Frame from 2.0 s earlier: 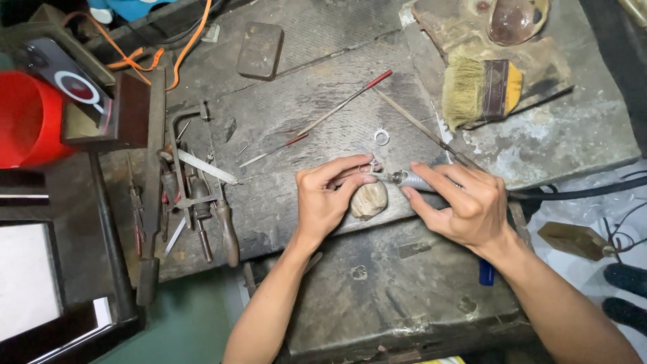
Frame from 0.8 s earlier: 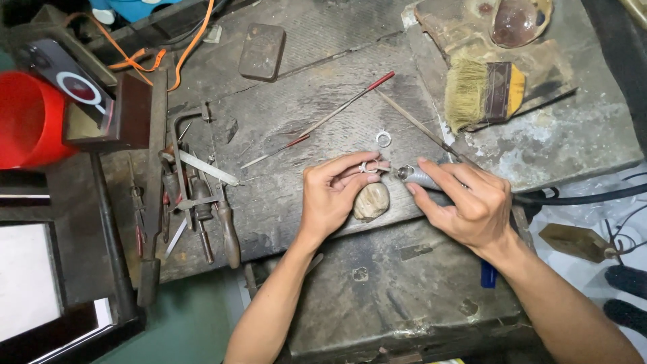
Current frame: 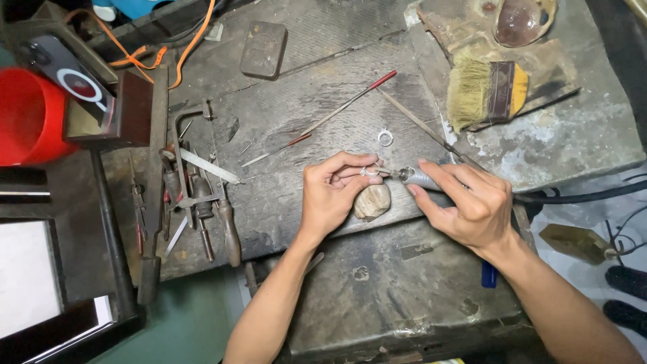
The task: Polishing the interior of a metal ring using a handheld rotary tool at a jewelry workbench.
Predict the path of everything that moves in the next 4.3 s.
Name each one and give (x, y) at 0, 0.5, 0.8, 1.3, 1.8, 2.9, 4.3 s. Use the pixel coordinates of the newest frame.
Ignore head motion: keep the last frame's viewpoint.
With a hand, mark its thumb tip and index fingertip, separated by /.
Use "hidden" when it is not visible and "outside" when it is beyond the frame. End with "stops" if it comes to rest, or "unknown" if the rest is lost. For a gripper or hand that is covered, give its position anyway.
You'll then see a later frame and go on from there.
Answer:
silver metal ring: (364, 172) (364, 172) (363, 173) (365, 173) (363, 173) (375, 168) (377, 168)
left hand: (377, 178)/(372, 158) (377, 178)/(373, 159) (377, 179)/(373, 159) (376, 178)/(372, 160) (376, 179)/(372, 159) (378, 174)/(384, 156) (378, 175)/(388, 159)

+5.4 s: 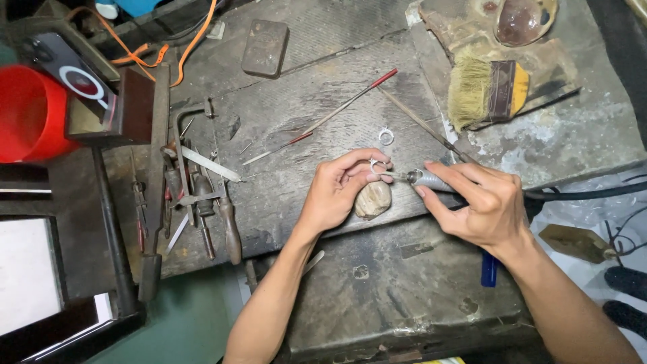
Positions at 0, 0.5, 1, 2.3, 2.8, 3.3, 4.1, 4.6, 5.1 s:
left hand: (380, 175)/(389, 158) (381, 175)/(389, 158) (383, 174)/(391, 160) (376, 175)/(381, 160) (374, 176)/(374, 161) (376, 176)/(373, 164) stops

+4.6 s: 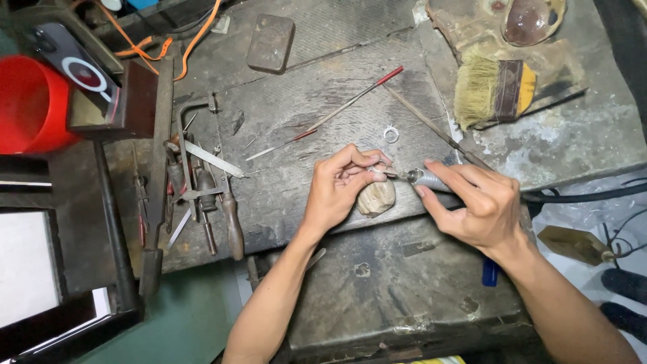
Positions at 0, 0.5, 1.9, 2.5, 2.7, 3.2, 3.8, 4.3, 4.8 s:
silver metal ring: (376, 169) (376, 169) (375, 162) (366, 159) (373, 162) (374, 160) (381, 162) stops
left hand: (379, 173)/(374, 164) (379, 174)/(375, 163) (376, 167)/(377, 150) (373, 165)/(371, 148) (376, 169)/(371, 150) (376, 169)/(375, 147) (375, 171)/(376, 151) stops
right hand: (421, 181)/(427, 168) (421, 181)/(426, 168) (425, 175)/(434, 155) (425, 175)/(432, 157) (425, 175)/(432, 157) (426, 176)/(431, 158) (419, 181)/(418, 166) stops

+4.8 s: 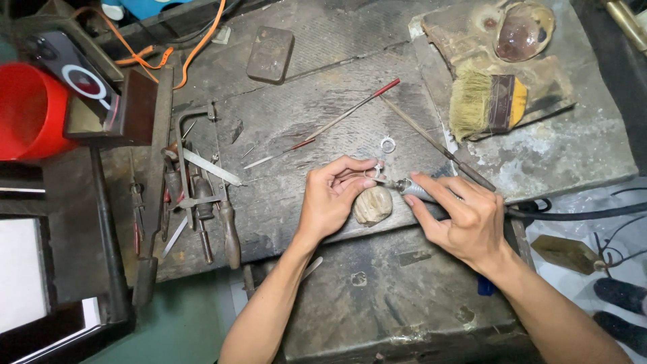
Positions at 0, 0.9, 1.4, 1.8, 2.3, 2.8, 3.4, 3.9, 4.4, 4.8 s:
gray handheld rotary tool: (423, 191) (422, 189) (423, 188) (424, 186) (423, 190) (425, 186) (423, 191) (425, 188) (423, 190) (436, 184)
right hand: (413, 192)/(413, 179) (412, 191)/(413, 180) (412, 190)/(415, 178) (412, 189)/(417, 177) (410, 190)/(416, 180) (412, 188)/(417, 178) (410, 191)/(415, 181) (411, 191)/(417, 179) (411, 192)/(417, 180) (422, 186)/(429, 174)

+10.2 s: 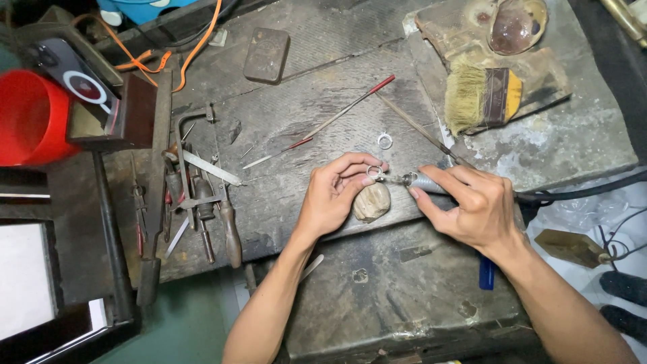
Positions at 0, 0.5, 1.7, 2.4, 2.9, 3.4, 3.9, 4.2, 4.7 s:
silver metal ring: (375, 173) (376, 173) (375, 174) (372, 170) (371, 170) (370, 170) (371, 169) (366, 164) (363, 166)
left hand: (373, 176)/(380, 159) (373, 175)/(383, 160) (374, 175)/(384, 160) (373, 178)/(369, 164) (373, 179)/(365, 170) (374, 179)/(364, 172) (373, 179)/(363, 171) (375, 174)/(371, 151) (376, 173)/(370, 153)

